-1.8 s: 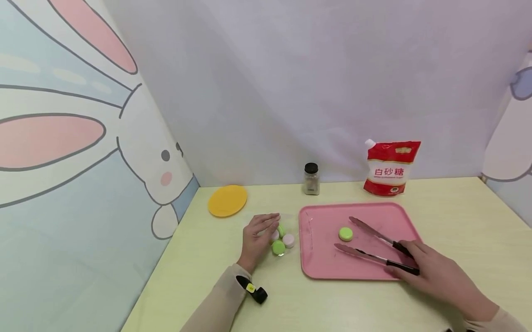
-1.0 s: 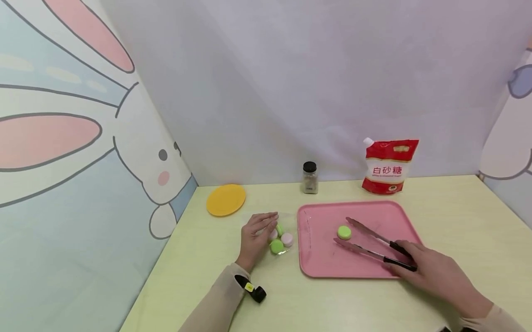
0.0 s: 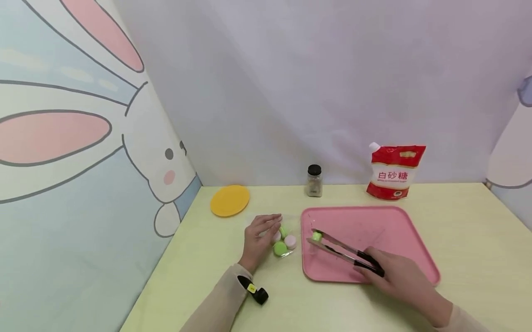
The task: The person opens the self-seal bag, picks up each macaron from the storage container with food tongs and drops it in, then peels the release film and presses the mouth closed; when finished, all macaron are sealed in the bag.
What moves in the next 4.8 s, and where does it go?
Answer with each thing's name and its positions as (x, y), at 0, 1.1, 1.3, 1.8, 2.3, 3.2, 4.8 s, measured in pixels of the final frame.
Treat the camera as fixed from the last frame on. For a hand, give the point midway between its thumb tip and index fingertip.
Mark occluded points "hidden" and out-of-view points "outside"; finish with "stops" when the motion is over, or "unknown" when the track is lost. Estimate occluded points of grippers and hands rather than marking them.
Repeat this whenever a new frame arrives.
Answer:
metal food tongs with black handles: (351, 255) (313, 245) (324, 241) (361, 240) (419, 216) (451, 240) hidden
green macaron: (317, 237) (281, 241) (294, 250) (294, 250) (294, 250) (294, 250) (301, 218)
clear self-seal bag with macarons: (284, 235) (284, 237) (283, 237) (285, 237) (286, 238) (289, 234) (290, 214)
left hand: (280, 224) (279, 225) (281, 225) (282, 227) (285, 226) (303, 209) (285, 190)
right hand: (367, 273) (322, 258) (333, 252) (372, 254) (430, 233) (465, 249) unknown

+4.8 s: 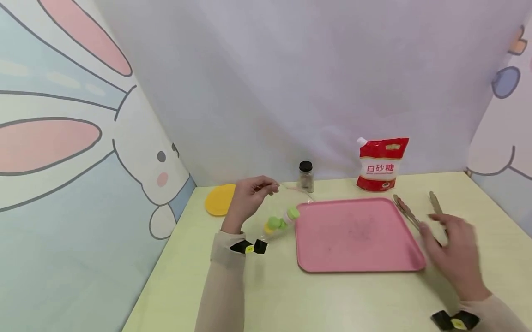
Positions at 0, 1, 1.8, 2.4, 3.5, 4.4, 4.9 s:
green macaron: (293, 213) (295, 218) (339, 223) (343, 221) (346, 228) (342, 228) (337, 229)
clear self-seal bag with macarons: (283, 210) (284, 210) (322, 211) (326, 207) (326, 222) (325, 217) (323, 214)
thin clear release film strip: hidden hidden hidden hidden hidden (316, 191) (334, 179)
left hand: (277, 187) (273, 184) (288, 195) (296, 191) (309, 212) (306, 207) (300, 199)

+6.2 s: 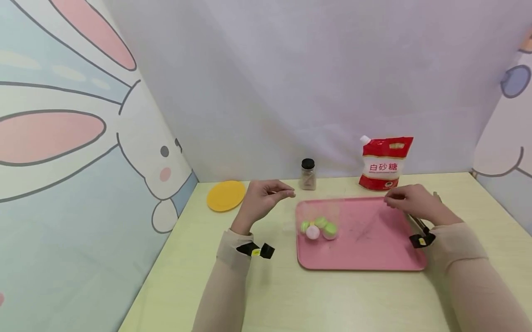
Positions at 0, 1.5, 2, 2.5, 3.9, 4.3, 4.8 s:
green macaron: (330, 231) (330, 231) (332, 224) (341, 231) stops
clear self-seal bag with macarons: (318, 216) (317, 216) (317, 212) (323, 219) (325, 226) (325, 231) (324, 223)
left hand: (294, 194) (293, 193) (288, 189) (292, 190) (314, 208) (319, 217) (299, 208)
right hand: (391, 203) (343, 197) (345, 184) (351, 192) (338, 207) (332, 220) (352, 209)

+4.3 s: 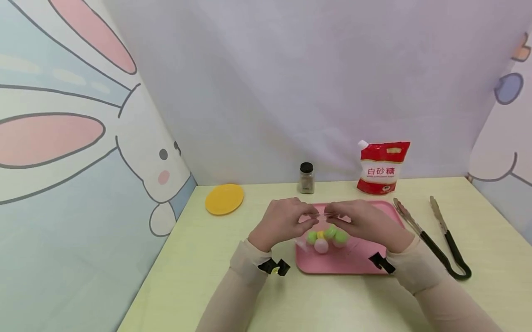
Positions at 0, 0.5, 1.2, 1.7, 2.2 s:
green macaron: (341, 238) (341, 236) (334, 235) (299, 258) (286, 258)
clear self-seal bag with macarons: (323, 234) (322, 226) (318, 226) (279, 244) (266, 240)
left hand: (318, 220) (297, 211) (285, 210) (247, 225) (240, 217)
right hand: (331, 224) (351, 212) (352, 216) (315, 235) (292, 219)

